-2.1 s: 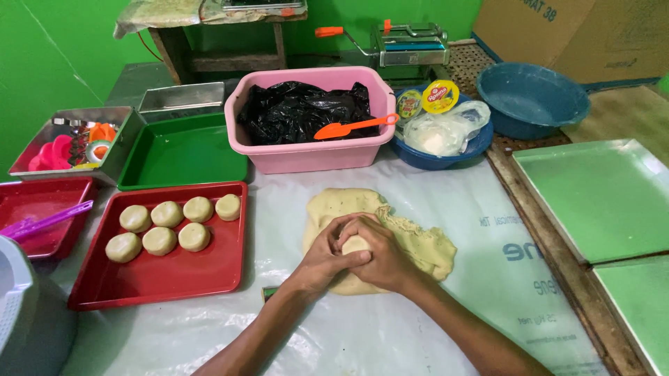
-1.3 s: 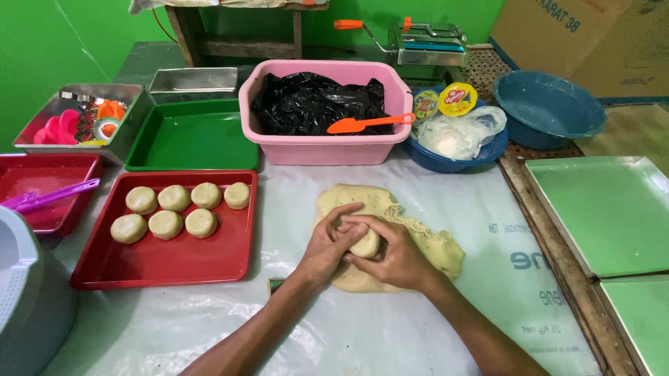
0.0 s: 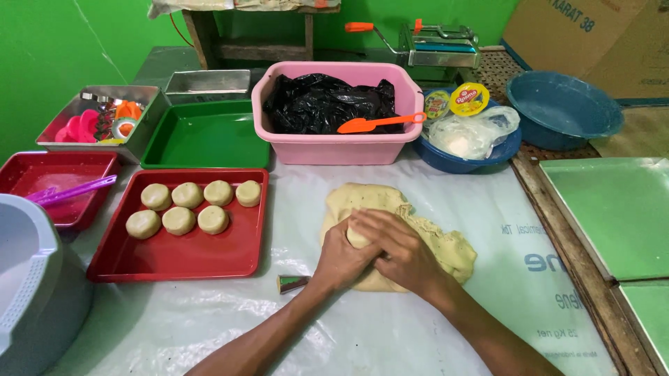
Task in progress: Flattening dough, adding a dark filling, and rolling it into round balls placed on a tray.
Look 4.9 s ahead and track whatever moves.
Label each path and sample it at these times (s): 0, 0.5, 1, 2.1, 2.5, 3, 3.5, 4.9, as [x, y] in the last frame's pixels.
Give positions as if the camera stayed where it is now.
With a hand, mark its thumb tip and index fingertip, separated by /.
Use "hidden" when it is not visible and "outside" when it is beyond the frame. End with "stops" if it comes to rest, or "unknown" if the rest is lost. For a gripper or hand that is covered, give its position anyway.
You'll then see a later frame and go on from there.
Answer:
round dough ball: [358, 236] [360, 241] [359, 236] [354, 235] [374, 218] [368, 230] [376, 243] [375, 252]
left hand: [389, 243]/[377, 230] [390, 245]/[378, 234] [385, 249]/[381, 239] [387, 250]/[382, 235] [362, 213]/[367, 209] [368, 222]/[364, 202] [391, 261]/[373, 201] [377, 240]/[367, 207]
right hand: [363, 244]/[350, 223] [369, 241]/[348, 226] [366, 243]/[353, 218] [358, 243]/[350, 220] [380, 226]/[372, 203] [357, 243]/[362, 200] [362, 251]/[358, 230] [354, 263]/[362, 245]

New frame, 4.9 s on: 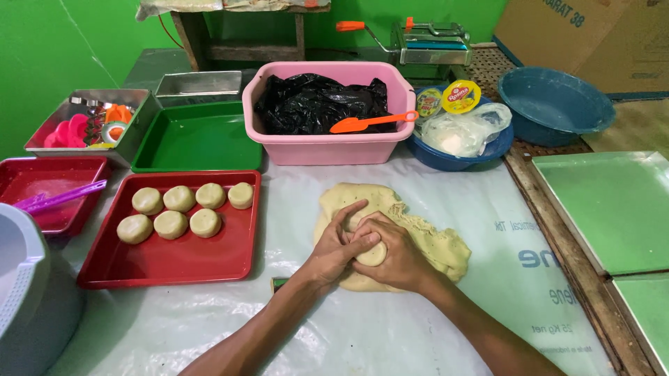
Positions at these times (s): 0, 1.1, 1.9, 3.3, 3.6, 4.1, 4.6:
round dough ball: [370, 251] [370, 237] [382, 244] [237, 222] [232, 224] stops
left hand: [371, 238]/[362, 206] [383, 254]/[363, 200] [380, 249]/[355, 200] [351, 235]/[362, 229] [354, 235]/[366, 231] [364, 236]/[370, 236] [370, 240]/[371, 247]
right hand: [349, 262]/[357, 244] [359, 247]/[355, 229] [369, 257]/[349, 231] [228, 240]/[215, 214] [224, 236]/[215, 210] [382, 191]/[389, 178] [356, 184]/[368, 192]

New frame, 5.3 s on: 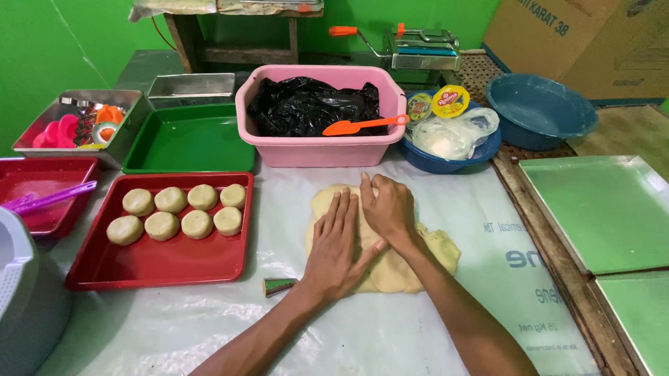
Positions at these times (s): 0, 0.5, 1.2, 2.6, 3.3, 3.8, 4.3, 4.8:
small lump of dough: hidden hidden [361, 213] hidden [338, 247] [336, 240] [337, 237] [341, 252]
left hand: [384, 242]/[356, 198] [381, 239]/[358, 196] [331, 209]/[352, 195] [351, 216]/[342, 252] [350, 217]/[353, 231] [338, 203]/[357, 217] [358, 224]/[365, 225] [357, 220]/[341, 261]
right hand: [364, 177]/[374, 197] [394, 175]/[392, 201] [380, 193]/[360, 191] [387, 225]/[380, 211] [393, 212]/[382, 211] [385, 213]/[370, 197] [354, 244]/[350, 195] [366, 209]/[361, 198]

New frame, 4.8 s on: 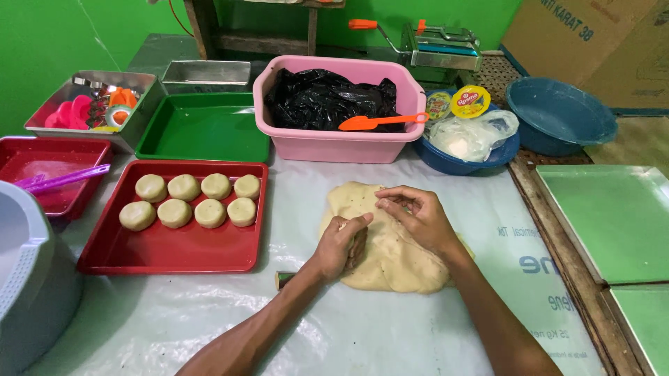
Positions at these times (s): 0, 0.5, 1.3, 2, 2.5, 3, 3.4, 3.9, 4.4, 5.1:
small lump of dough: [352, 247] [358, 245] [344, 234] [401, 221] [407, 222] [353, 230] [350, 226] [346, 226] [355, 225] [358, 227]
left hand: [370, 215]/[352, 256] [371, 216]/[383, 225] [347, 198]/[347, 242] [332, 193]/[382, 205] [334, 195]/[383, 206] [355, 202]/[376, 206] [374, 219]/[374, 227] [373, 218]/[361, 241] [364, 231]/[370, 239] [369, 229]/[367, 241]
right hand: [380, 205]/[375, 194] [380, 202]/[375, 195] [381, 197]/[378, 190] [375, 203]/[382, 220] [388, 199]/[392, 233] [355, 236]/[346, 218] [356, 247]/[357, 200] [391, 207]/[372, 200] [365, 227]/[362, 221] [361, 225]/[356, 221]

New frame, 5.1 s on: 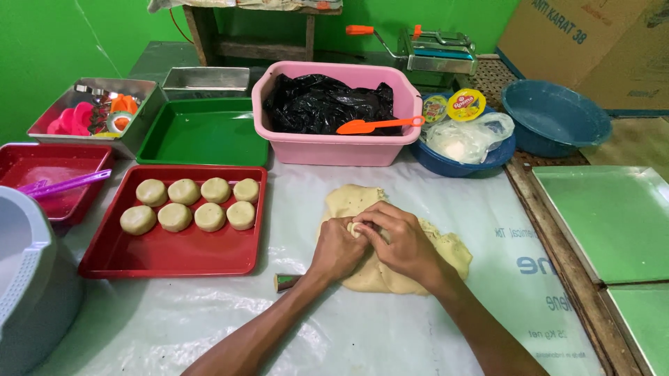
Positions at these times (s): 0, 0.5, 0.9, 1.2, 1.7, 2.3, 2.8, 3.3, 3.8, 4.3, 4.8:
left hand: [367, 231]/[365, 243] [381, 235]/[367, 248] [360, 222]/[370, 243] [362, 221]/[370, 245] [366, 222]/[368, 247] [372, 228]/[372, 246] [373, 228]/[371, 244] [366, 225]/[368, 248] [372, 236]/[370, 246] [377, 232]/[372, 246] [375, 229]/[372, 247]
right hand: [359, 227]/[354, 223] [382, 202]/[377, 194] [394, 204]/[391, 196] [392, 201]/[390, 195] [383, 207]/[386, 206] [378, 211]/[383, 200] [384, 211]/[386, 204] [386, 199]/[388, 202] [385, 216]/[390, 218] [387, 198]/[395, 221] [380, 207]/[395, 223]

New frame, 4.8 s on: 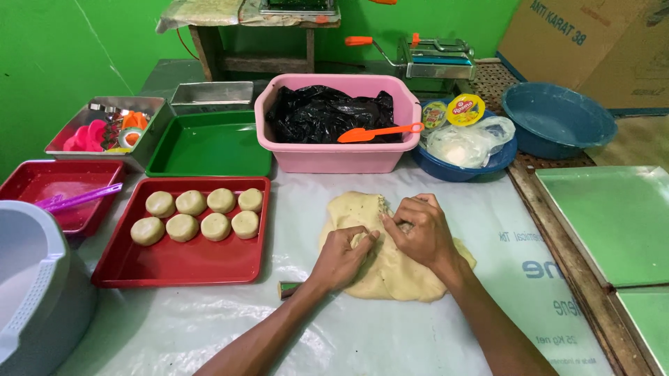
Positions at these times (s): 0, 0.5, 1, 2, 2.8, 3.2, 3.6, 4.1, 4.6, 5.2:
small lump of dough: [359, 241] [361, 248] [359, 243] [356, 240] [356, 231] [355, 233] [354, 234] [352, 237] [346, 243] [375, 236]
left hand: [375, 236]/[373, 254] [365, 227]/[369, 257] [373, 239]/[377, 253] [364, 245]/[373, 238] [337, 201]/[364, 204] [341, 203]/[387, 210] [348, 206]/[380, 208] [368, 216]/[378, 210] [349, 204]/[358, 235] [337, 199]/[387, 211]
right hand: [380, 214]/[395, 230] [380, 207]/[398, 228] [390, 204]/[392, 209] [392, 203]/[391, 202] [355, 245]/[353, 213] [373, 218]/[376, 232] [402, 200]/[397, 243] [342, 261]/[356, 199] [371, 233]/[367, 197] [363, 223]/[362, 198]

